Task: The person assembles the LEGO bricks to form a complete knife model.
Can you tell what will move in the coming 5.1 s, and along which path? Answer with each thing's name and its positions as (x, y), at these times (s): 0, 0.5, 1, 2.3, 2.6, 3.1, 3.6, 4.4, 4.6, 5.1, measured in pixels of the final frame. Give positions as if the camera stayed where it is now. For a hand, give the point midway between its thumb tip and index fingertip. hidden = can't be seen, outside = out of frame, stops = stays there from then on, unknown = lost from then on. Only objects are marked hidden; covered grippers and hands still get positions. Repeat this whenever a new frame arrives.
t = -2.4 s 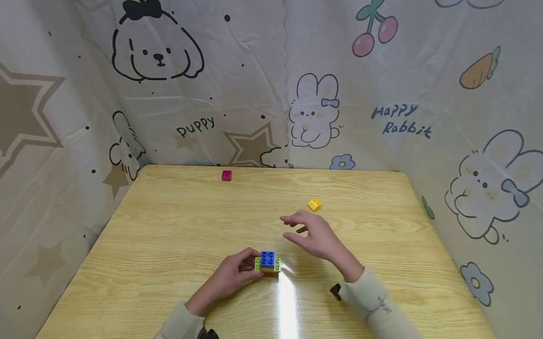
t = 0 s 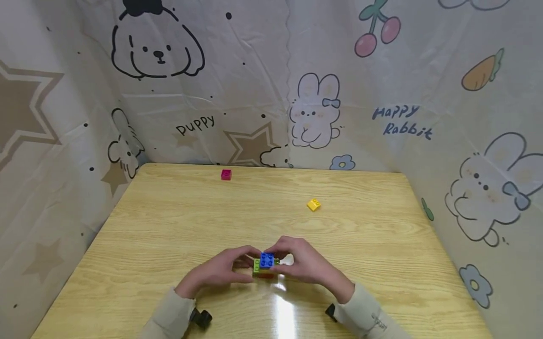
magenta square LEGO brick: (226, 174) (226, 174) (226, 175) (231, 175) (238, 177) (245, 192) (251, 202) (263, 218) (263, 223) (256, 232)
left hand: (259, 261) (228, 170) (229, 173) (235, 172) (240, 175) (248, 190) (253, 201) (266, 218) (266, 223) (260, 230)

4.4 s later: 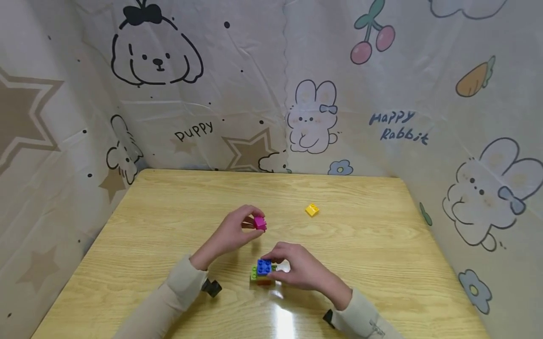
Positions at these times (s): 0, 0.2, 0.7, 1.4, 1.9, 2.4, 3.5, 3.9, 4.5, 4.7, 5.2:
multicolored LEGO brick assembly: (264, 272) (264, 272) (264, 273) (263, 264) stops
magenta square LEGO brick: (260, 223) (260, 228) (254, 237) (254, 235) (258, 237) (263, 240) (263, 239) (262, 246) stops
left hand: (264, 223) (264, 228) (258, 235) (257, 233) (260, 235) (264, 239) (265, 237) (265, 245) stops
right hand: (264, 265) (264, 265) (264, 265) (263, 258) (262, 252) (266, 251) (269, 256) stops

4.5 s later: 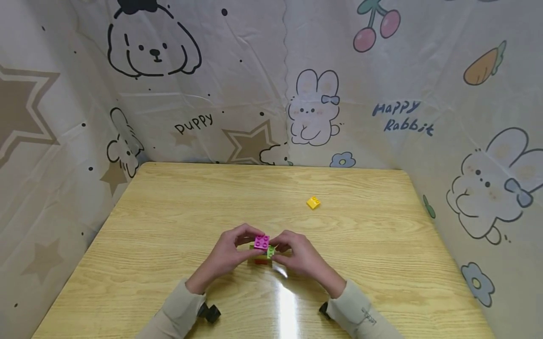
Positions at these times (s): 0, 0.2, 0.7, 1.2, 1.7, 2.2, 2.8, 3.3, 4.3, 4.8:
multicolored LEGO brick assembly: (265, 255) (265, 255) (264, 255) (264, 255) (263, 256) (263, 255) (274, 242) (277, 240) stops
magenta square LEGO brick: (262, 242) (262, 242) (260, 241) (261, 244) (260, 243) (260, 242) (272, 230) (276, 225) stops
left hand: (264, 241) (263, 242) (263, 241) (263, 243) (262, 244) (261, 245) (271, 232) (275, 229) (276, 227) (279, 227)
right hand: (270, 249) (270, 249) (270, 249) (269, 249) (269, 249) (270, 249) (279, 237) (283, 233) stops

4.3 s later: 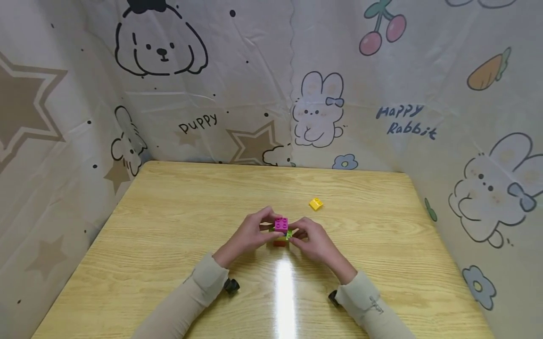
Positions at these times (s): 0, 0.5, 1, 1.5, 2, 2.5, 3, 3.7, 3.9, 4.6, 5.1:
yellow sloped LEGO brick: (316, 204) (316, 204) (316, 204) (316, 204) (316, 204) (316, 204) (314, 205) (312, 213) (313, 214) (308, 211) (299, 205)
right hand: (287, 233) (287, 232) (287, 233) (287, 231) (295, 223) (316, 201) (312, 203) (311, 212) (311, 212) (305, 211) (297, 206)

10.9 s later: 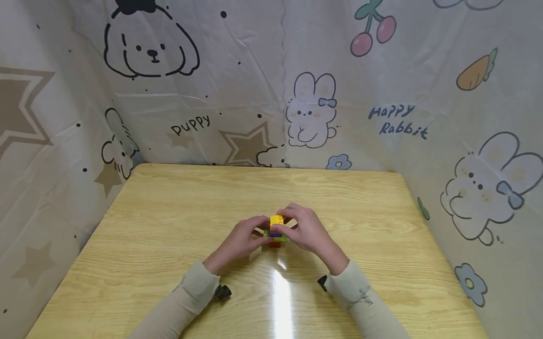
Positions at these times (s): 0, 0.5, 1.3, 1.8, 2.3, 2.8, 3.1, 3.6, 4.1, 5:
magenta square LEGO brick: hidden hidden (276, 231) (276, 230) (276, 231) (276, 231) (277, 230) (276, 230) (276, 226) (276, 217)
yellow sloped LEGO brick: (277, 221) (276, 221) (276, 222) (276, 222) (276, 222) (276, 221) (277, 222) (276, 220) (276, 216) (276, 208)
right hand: (273, 221) (273, 221) (280, 232) (283, 233) (283, 233) (282, 233) (282, 233) (281, 234) (280, 233) (279, 226)

